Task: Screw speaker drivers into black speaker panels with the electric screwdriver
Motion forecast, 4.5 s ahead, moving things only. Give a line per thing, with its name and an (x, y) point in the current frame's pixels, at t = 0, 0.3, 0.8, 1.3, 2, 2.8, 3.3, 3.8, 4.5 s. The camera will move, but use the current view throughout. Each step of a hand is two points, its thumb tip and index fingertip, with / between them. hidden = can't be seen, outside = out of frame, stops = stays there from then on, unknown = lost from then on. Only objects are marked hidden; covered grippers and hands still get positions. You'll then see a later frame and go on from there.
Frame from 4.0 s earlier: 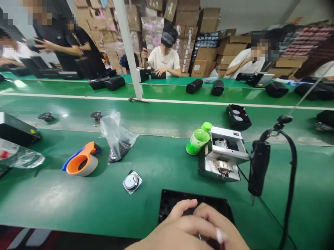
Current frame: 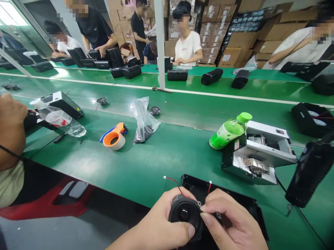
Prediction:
round speaker driver with red wire: hidden hidden (225, 207) (224, 205) (226, 207) (229, 202) (227, 204) (229, 202) (235, 204)
round speaker driver with red wire: (185, 216) (185, 219) (181, 193) (203, 199) (200, 198) (201, 198) (202, 198) (202, 197) (208, 194)
left hand: (196, 237)/(192, 208) (190, 242)/(191, 212) (180, 191)/(187, 178) (200, 210)/(204, 195) (195, 209)/(199, 194) (199, 210)/(202, 192) (200, 209)/(204, 190) (201, 210)/(202, 190) (209, 211)/(207, 178)
right hand: (204, 210)/(204, 214) (200, 209)/(206, 213) (225, 201)/(229, 206) (224, 204)/(227, 211) (235, 219)/(220, 203) (241, 211)/(225, 202) (241, 216)/(224, 204) (235, 210)/(225, 203) (316, 192)/(323, 178)

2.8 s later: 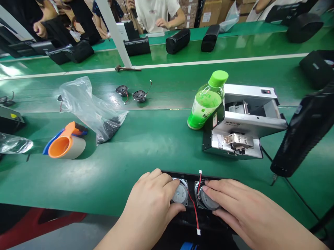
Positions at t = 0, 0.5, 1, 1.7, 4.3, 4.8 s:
black electric screwdriver: (303, 134) (303, 134) (303, 134) (303, 134) outside outside
left hand: (179, 206)/(179, 187) (180, 205)/(180, 184) (181, 206)/(179, 184) (182, 214)/(177, 175) (205, 201)/(209, 190) (206, 204)/(210, 191)
right hand: (219, 208)/(204, 194) (222, 208)/(204, 194) (214, 204)/(204, 194) (313, 168)/(326, 148) unknown

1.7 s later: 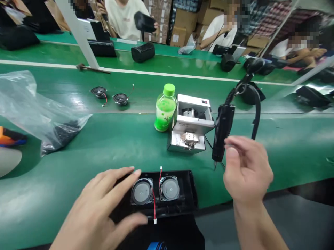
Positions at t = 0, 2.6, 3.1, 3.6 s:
black electric screwdriver: (223, 133) (236, 156) (231, 158) (221, 155)
left hand: (144, 209)/(139, 173) (168, 194)/(171, 184) (169, 197)/(172, 184) (173, 199)/(172, 184)
right hand: (224, 152)/(227, 138) (254, 147)/(235, 129) (245, 145)/(227, 129) (229, 149)/(210, 133)

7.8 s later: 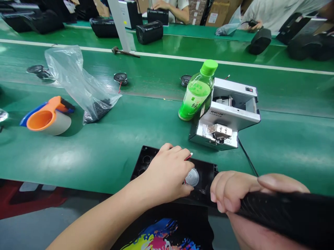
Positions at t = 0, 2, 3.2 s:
black electric screwdriver: (282, 211) (241, 151) (214, 149)
left hand: (190, 186)/(187, 174) (189, 190)/(187, 194) (189, 192)/(188, 193)

